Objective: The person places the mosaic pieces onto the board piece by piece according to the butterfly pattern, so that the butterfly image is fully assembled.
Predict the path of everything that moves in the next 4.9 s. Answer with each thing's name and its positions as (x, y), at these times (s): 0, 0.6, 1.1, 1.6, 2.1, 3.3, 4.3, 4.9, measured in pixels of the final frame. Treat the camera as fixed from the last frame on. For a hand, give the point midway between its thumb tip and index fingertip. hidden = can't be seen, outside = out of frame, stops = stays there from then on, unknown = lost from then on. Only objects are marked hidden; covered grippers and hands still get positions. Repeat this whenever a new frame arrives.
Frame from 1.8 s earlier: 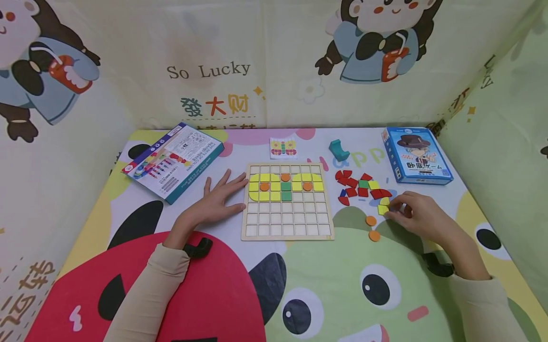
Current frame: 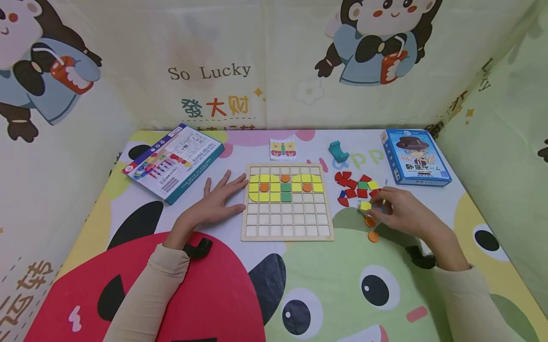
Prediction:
yellow square tile: (366, 206) (307, 196) (296, 196) stops
yellow square tile: (373, 185) (373, 185) (373, 185) (373, 185) (373, 185) (373, 185) (372, 185) (347, 184)
right hand: (371, 213) (311, 202) (299, 202) (300, 202) (322, 190) (376, 190) (375, 191) (350, 190)

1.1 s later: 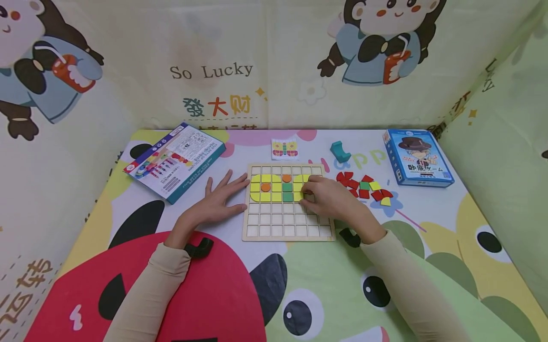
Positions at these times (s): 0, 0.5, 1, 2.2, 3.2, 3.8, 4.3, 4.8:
yellow square tile: (375, 186) (375, 186) (375, 186) (375, 185) (374, 186) (349, 184) (318, 196) (309, 197)
right hand: (301, 202) (301, 202) (324, 190) (378, 190) (377, 191) (352, 190) (315, 200) (310, 201)

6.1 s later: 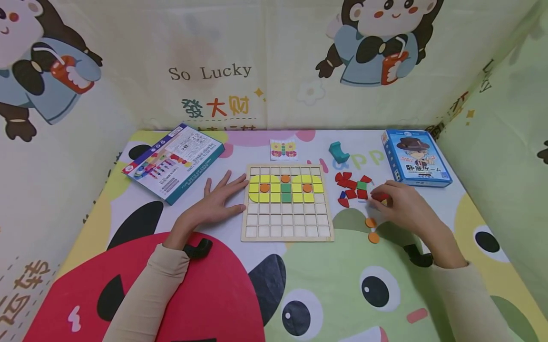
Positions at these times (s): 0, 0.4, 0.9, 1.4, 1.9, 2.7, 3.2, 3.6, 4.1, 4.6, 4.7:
yellow quarter-circle tile: hidden (385, 203) (383, 204) (384, 208) (385, 212) (386, 212) (384, 213) (378, 212) (376, 211) (374, 211) (372, 209)
right hand: (372, 204) (386, 207) (385, 210) (383, 213) (387, 218) (388, 218) (389, 219) (385, 218) (379, 216) stops

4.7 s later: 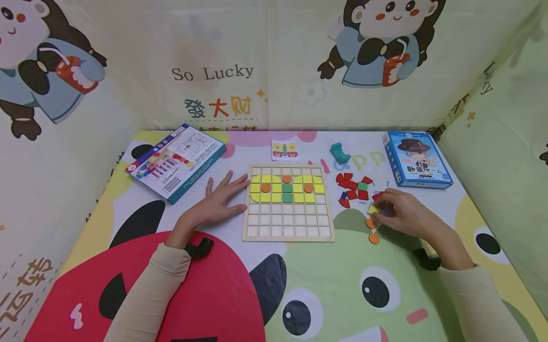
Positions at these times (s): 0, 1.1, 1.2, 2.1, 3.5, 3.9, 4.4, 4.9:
yellow quarter-circle tile: (372, 210) (321, 198) stops
right hand: (376, 215) (322, 203) (322, 202) (322, 202) (350, 209) (350, 209) (348, 214) (348, 213)

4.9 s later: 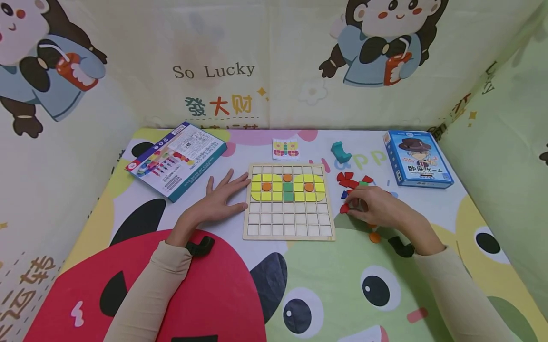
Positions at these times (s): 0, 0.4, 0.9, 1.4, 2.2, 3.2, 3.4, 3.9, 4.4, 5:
red quarter-circle tile: (344, 209) (337, 206) (295, 208) (267, 206) (255, 207) stops
right hand: (349, 213) (341, 211) (298, 213) (269, 210) (257, 210) (273, 207) (302, 201) (350, 198) (354, 200) (357, 202)

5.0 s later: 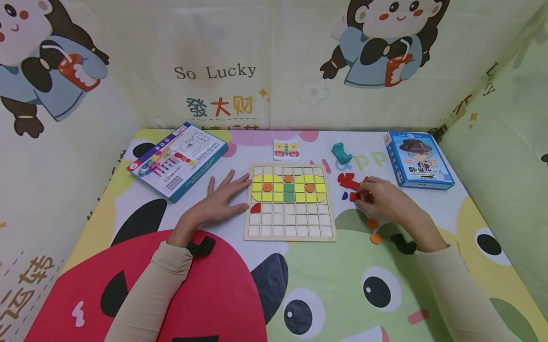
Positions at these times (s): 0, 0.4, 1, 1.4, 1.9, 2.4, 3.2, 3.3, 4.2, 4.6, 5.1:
red square tile: (354, 197) (333, 196) (278, 205) (267, 207) stops
red square tile: (366, 196) (366, 196) (366, 196) (366, 196) (366, 196) (368, 197) (370, 197) (370, 197) (349, 196) (314, 202) (283, 207)
right hand: (358, 203) (336, 203) (280, 211) (268, 212) (269, 212) (319, 200) (369, 201) (369, 202) (350, 202) (314, 208) (281, 213)

